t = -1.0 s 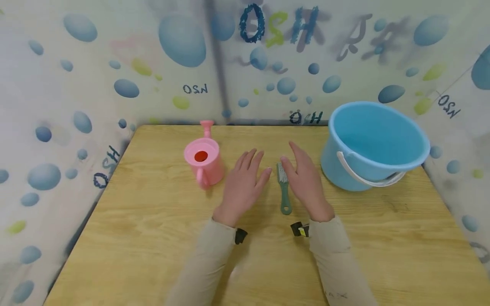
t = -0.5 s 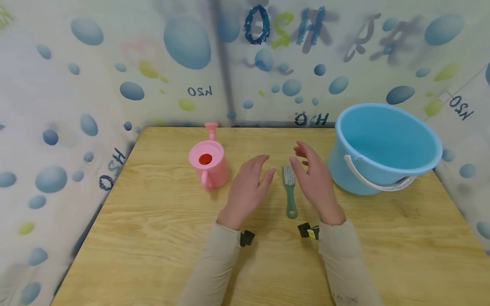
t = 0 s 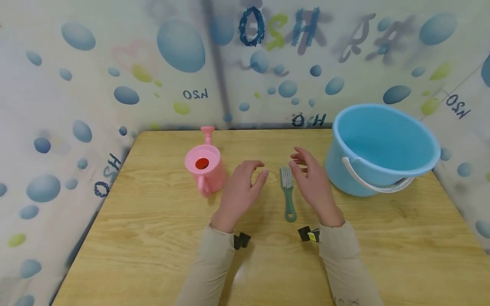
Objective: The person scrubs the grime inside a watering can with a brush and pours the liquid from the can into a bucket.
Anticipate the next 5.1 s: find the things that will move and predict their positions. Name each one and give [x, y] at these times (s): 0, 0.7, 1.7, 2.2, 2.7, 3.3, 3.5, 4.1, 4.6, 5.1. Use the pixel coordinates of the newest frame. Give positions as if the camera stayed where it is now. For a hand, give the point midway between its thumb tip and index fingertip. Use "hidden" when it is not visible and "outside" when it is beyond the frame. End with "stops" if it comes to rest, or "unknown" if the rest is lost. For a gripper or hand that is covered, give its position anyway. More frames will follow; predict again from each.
left hand: [261, 169] [224, 164] [190, 163] [186, 170] [195, 177] [202, 188] stops
right hand: [288, 155] [287, 161] [286, 172] [284, 185] [287, 196] [288, 204] [288, 204] [294, 195] [292, 197] [293, 199]

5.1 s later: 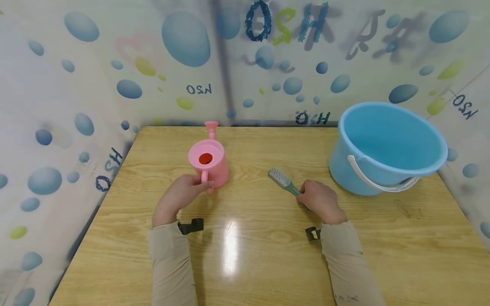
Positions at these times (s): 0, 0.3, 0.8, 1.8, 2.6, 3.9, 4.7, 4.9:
pink watering can: [209, 163] [209, 163] [209, 164] [210, 163] [213, 159] [221, 160] [228, 159] [230, 157]
green scrub brush: [289, 186] [290, 186] [291, 184] [293, 177] [295, 173] [296, 163] [298, 159] [300, 158]
left hand: [207, 186] [208, 186] [210, 187] [204, 180] [203, 172] [208, 171] [213, 171] [215, 171]
right hand: [297, 198] [300, 200] [299, 200] [295, 188] [297, 174] [298, 169] [301, 165] [302, 164]

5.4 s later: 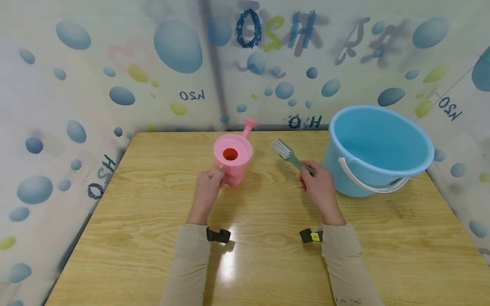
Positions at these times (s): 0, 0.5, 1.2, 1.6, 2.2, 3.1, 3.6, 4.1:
pink watering can: [233, 158] [243, 159] [250, 162] [252, 162] stops
left hand: [218, 178] [231, 181] [244, 183] [248, 185] [253, 187] [253, 185] [250, 186] [248, 186]

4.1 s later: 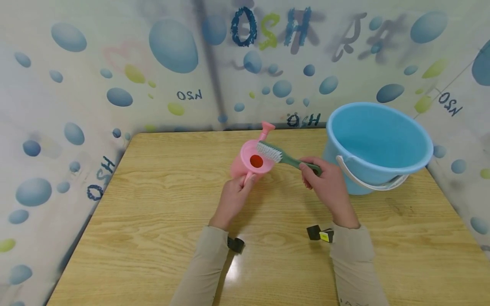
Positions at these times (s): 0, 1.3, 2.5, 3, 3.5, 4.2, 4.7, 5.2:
green scrub brush: [286, 158] [281, 163] [274, 164] [272, 162] [271, 163] [265, 160] stops
right hand: [295, 163] [287, 164] [283, 171] [281, 167] [280, 166] [273, 161] stops

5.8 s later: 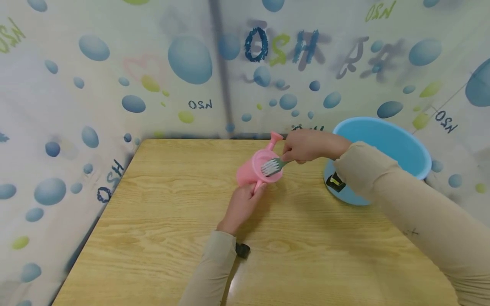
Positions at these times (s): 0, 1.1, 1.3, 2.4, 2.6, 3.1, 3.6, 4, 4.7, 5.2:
green scrub brush: [276, 165] [273, 167] [272, 168] [275, 175] [275, 173] [277, 174] [280, 178] stops
right hand: [281, 163] [275, 165] [274, 166] [277, 177] [276, 176] [279, 179] [278, 182] [279, 184] stops

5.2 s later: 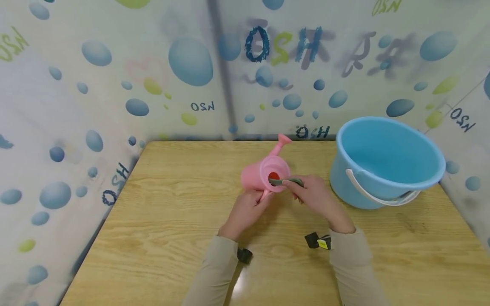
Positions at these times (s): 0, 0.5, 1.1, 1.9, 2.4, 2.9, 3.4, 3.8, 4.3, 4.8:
right hand: [283, 189] [286, 188] [280, 189] [280, 184] [274, 184] [277, 176] [274, 179] stops

